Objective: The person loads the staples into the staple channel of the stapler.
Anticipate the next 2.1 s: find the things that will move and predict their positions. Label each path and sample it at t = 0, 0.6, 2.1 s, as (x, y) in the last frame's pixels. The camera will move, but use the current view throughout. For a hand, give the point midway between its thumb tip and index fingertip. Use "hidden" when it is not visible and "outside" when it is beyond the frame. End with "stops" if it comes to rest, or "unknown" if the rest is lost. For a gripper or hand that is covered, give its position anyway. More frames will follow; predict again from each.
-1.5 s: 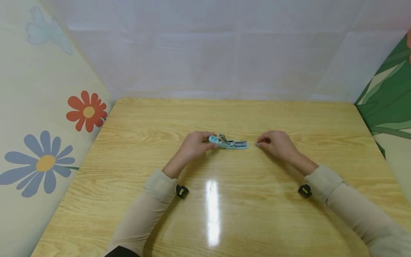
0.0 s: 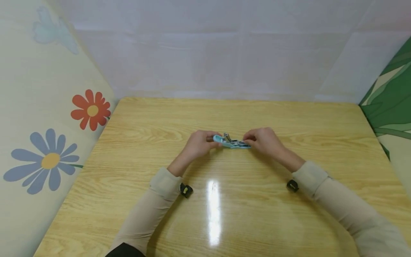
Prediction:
light blue stapler: (231, 143) (231, 143) (242, 139)
left hand: (209, 141) (209, 140) (230, 136)

